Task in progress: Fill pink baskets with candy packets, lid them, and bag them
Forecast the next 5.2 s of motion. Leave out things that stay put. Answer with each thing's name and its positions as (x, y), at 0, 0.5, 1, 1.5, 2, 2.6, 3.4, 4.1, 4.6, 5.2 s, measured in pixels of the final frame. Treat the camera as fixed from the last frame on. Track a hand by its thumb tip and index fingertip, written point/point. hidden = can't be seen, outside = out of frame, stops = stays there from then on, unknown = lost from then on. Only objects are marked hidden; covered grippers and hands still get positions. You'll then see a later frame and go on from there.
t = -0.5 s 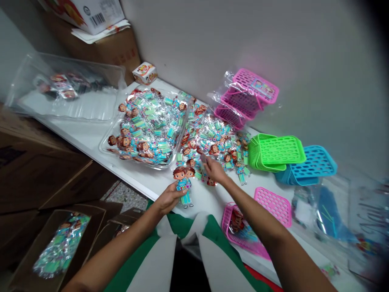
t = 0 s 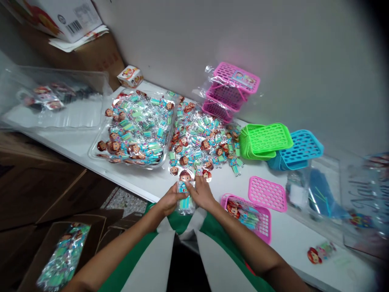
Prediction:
stack of doll-shaped candy packets: (185, 195) (180, 189) (190, 184) (176, 189) (175, 189) (177, 192) (168, 194) (180, 192) (184, 192) (185, 192)
red-haired doll candy packet: (204, 171) (203, 172) (196, 173) hidden hidden hidden hidden hidden hidden hidden
doll-shaped candy packet: hidden hidden hidden (196, 163) (194, 164) (194, 164) (199, 170) (203, 175) (204, 176) (193, 195)
left hand: (191, 194)/(189, 180) (186, 194)/(185, 187) (194, 194)/(196, 179) (181, 192)/(180, 183) (182, 194)/(182, 186) (184, 195)/(184, 188) (174, 198)/(176, 190) (186, 196)/(187, 190) (189, 197)/(191, 190) (190, 196)/(190, 188)
right hand: (186, 184)/(189, 185) (208, 173)/(210, 173) (201, 166)/(201, 170) (198, 162)/(198, 161) (189, 180)/(186, 183) (190, 182)/(191, 183) (177, 166)/(177, 167) (201, 181)/(201, 182) (207, 181)/(209, 173) (193, 186)/(190, 190)

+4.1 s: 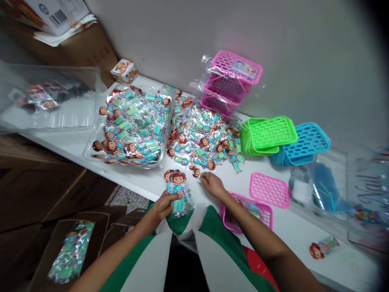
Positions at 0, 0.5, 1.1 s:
doll-shaped candy packet: (201, 174) (203, 174) (191, 196)
right hand: (199, 180)/(200, 180) (206, 179)/(208, 171) (191, 186)/(189, 189)

